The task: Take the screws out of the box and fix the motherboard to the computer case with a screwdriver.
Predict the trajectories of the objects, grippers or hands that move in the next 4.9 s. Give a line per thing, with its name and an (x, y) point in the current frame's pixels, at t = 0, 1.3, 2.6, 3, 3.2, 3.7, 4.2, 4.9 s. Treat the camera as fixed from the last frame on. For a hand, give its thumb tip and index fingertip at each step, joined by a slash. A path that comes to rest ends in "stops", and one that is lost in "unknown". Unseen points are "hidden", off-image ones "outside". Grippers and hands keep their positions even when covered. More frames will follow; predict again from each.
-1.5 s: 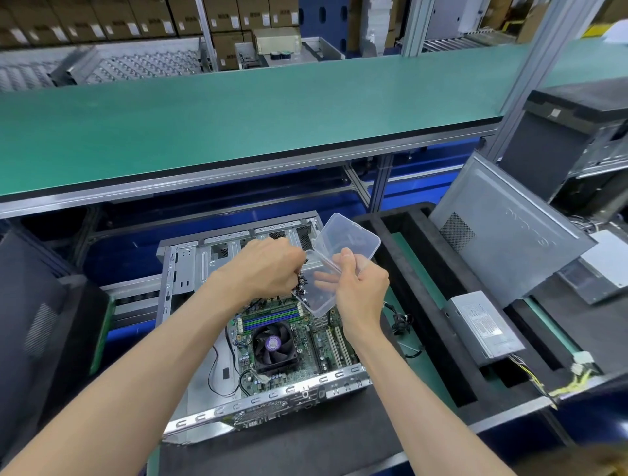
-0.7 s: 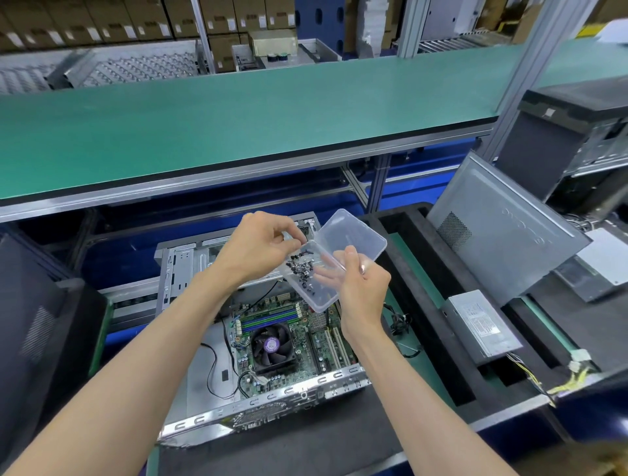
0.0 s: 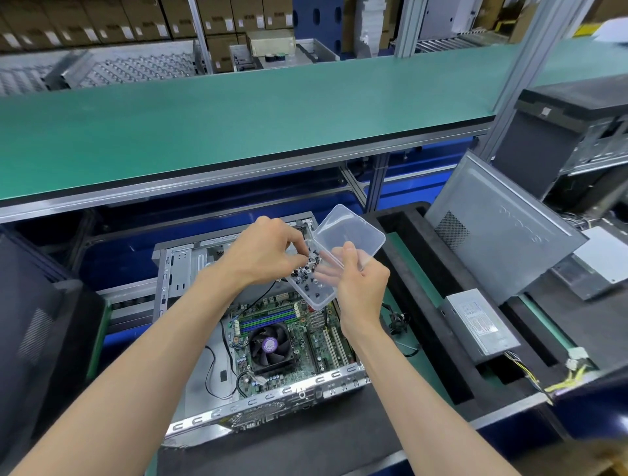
clear plastic screw box with hinged lid: (330, 258) (333, 259) (433, 323) (432, 372) (430, 373) (425, 371) (431, 377) (431, 377)
long screwdriver with orange and black handle: hidden hidden (369, 308) (369, 308) (369, 308) (369, 308) (367, 305) (361, 283)
left hand: (304, 253)/(307, 255) (255, 220)/(255, 230) (331, 255)/(328, 279) (329, 270)/(326, 290) (327, 272)/(329, 290) (314, 274)/(317, 292) (313, 276)/(310, 291) (302, 283)/(296, 293)
right hand: (349, 242)/(331, 250) (355, 243)/(338, 252) (431, 327)/(435, 312) (437, 377)/(438, 363) (437, 375)/(441, 359) (433, 373)/(439, 365) (368, 309)/(368, 302) (360, 288)/(362, 286)

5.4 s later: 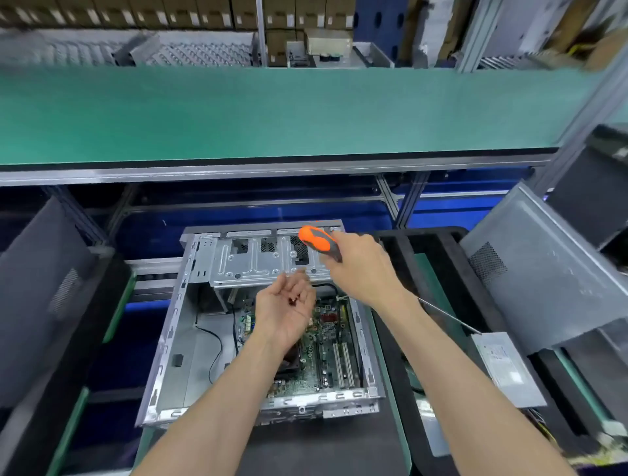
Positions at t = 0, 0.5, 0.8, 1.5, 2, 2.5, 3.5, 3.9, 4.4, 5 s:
long screwdriver with orange and black handle: (341, 257) (281, 293) (273, 286) (264, 253) (268, 214) (301, 212) (359, 180) (369, 180) (342, 167) (248, 184)
handful of small black screws: (292, 301) (256, 306) (246, 308) hidden hidden hidden hidden hidden hidden hidden
single small black screw: hidden hidden hidden hidden hidden hidden (265, 290) (265, 285) (247, 292) (231, 291)
left hand: (289, 273)/(299, 268) (259, 280)/(283, 266) (251, 279)/(257, 273) (247, 264)/(255, 260) (244, 301)/(253, 301) (277, 290)/(277, 289) (261, 292)/(270, 288) (262, 286)/(273, 282) (236, 304)/(256, 306) (262, 283)/(258, 282)
right hand: (326, 253)/(334, 253) (278, 296)/(272, 288) (271, 294)/(263, 287) (259, 253)/(270, 264) (253, 179)/(245, 199) (265, 241)/(262, 285) (301, 207)/(292, 252) (309, 207)/(298, 248) (293, 203)/(285, 243) (224, 209)/(233, 238)

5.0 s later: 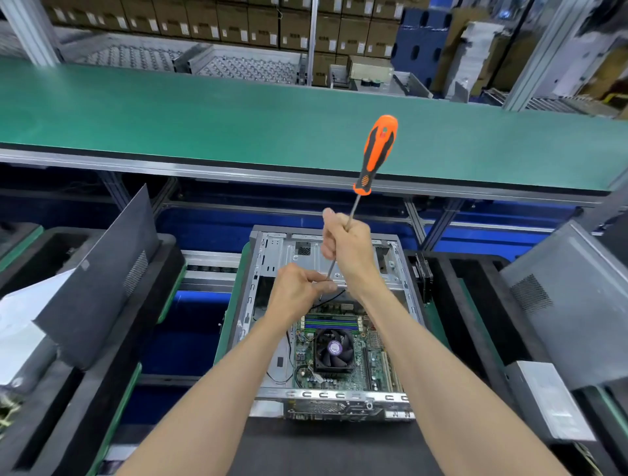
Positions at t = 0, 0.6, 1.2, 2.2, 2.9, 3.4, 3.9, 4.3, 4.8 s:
long screwdriver with orange and black handle: (362, 191) (340, 182) (333, 179) (316, 216) (311, 226) (311, 228) (310, 236) stops
single small black screw: (321, 285) (305, 282) hidden hidden hidden hidden hidden hidden hidden
left hand: (337, 282)/(331, 282) (320, 268)/(316, 267) (317, 258)/(311, 256) (314, 252)/(310, 252) (312, 265)/(307, 266) (311, 266)/(307, 268) (310, 269)/(305, 270) stops
right hand: (326, 211)/(332, 237) (327, 170)/(327, 161) (321, 166)/(318, 168) (303, 212)/(302, 217) (301, 218)/(310, 221) (300, 224)/(309, 208) (295, 209)/(312, 206) (301, 206)/(315, 207) (303, 216)/(314, 214)

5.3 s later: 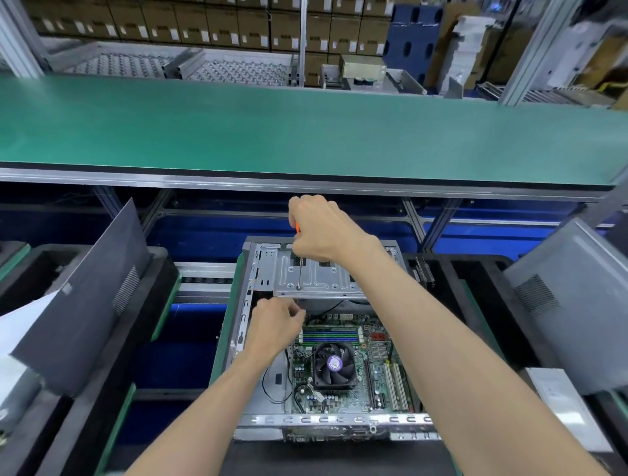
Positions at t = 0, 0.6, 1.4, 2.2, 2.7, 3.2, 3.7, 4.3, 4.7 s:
left hand: (298, 310)/(297, 321) (281, 344)/(298, 318) (286, 342)/(294, 332) (285, 341)/(291, 328) (285, 340)/(290, 331) (284, 341)/(292, 327) (286, 339)/(289, 337) stops
right hand: (303, 236)/(299, 223) (303, 229)/(303, 220) (302, 231)/(302, 222) (301, 224)/(311, 218) (301, 222)/(314, 222) (292, 220)/(308, 217) (297, 231)/(304, 218) (309, 231)/(309, 222) (306, 236)/(304, 225)

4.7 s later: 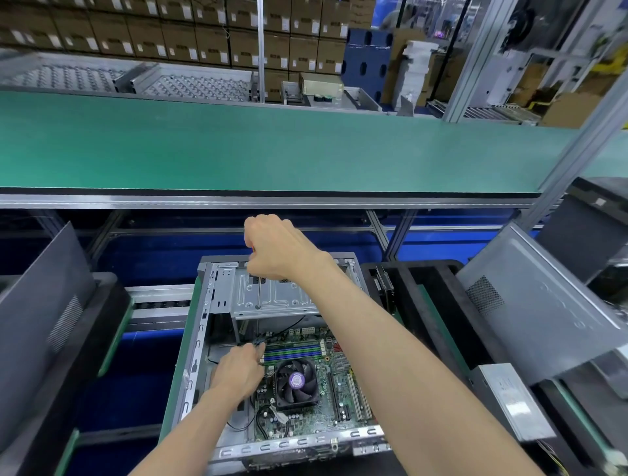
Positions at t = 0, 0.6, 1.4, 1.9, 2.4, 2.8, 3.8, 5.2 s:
left hand: (247, 363)/(251, 354) (245, 366)/(256, 345) (245, 367)/(259, 339) (246, 366)/(258, 340) (246, 366)/(259, 338) (246, 366)/(258, 341) stops
right hand: (259, 255)/(256, 243) (245, 241)/(259, 237) (258, 248)/(260, 240) (260, 249)/(263, 242) (257, 247)/(260, 240) (262, 257)/(250, 245) (256, 257)/(253, 241) (255, 255)/(250, 240)

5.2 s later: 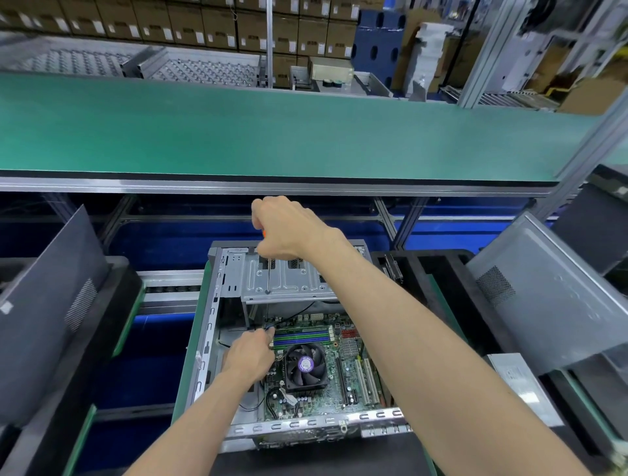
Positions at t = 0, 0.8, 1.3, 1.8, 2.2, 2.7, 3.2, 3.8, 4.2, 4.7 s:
long screwdriver with orange and black handle: (269, 259) (270, 256) (270, 259) (268, 258) (268, 257) (265, 258) (278, 218) (280, 170) (284, 154) (257, 210)
left hand: (256, 350)/(266, 328) (256, 350)/(267, 326) (255, 350)/(267, 327) (255, 351)/(267, 327) (255, 351)/(270, 322) (252, 351)/(265, 322) (263, 320)/(269, 321) (281, 282)/(283, 301) (254, 288)/(283, 288) (234, 272)/(273, 262)
right hand: (267, 239)/(261, 225) (255, 229)/(268, 220) (263, 237)/(264, 220) (269, 239)/(262, 223) (269, 238)/(264, 219) (254, 244)/(263, 226) (264, 186)/(283, 169) (272, 224)/(274, 233) (291, 242)/(282, 262) (269, 309)/(271, 313)

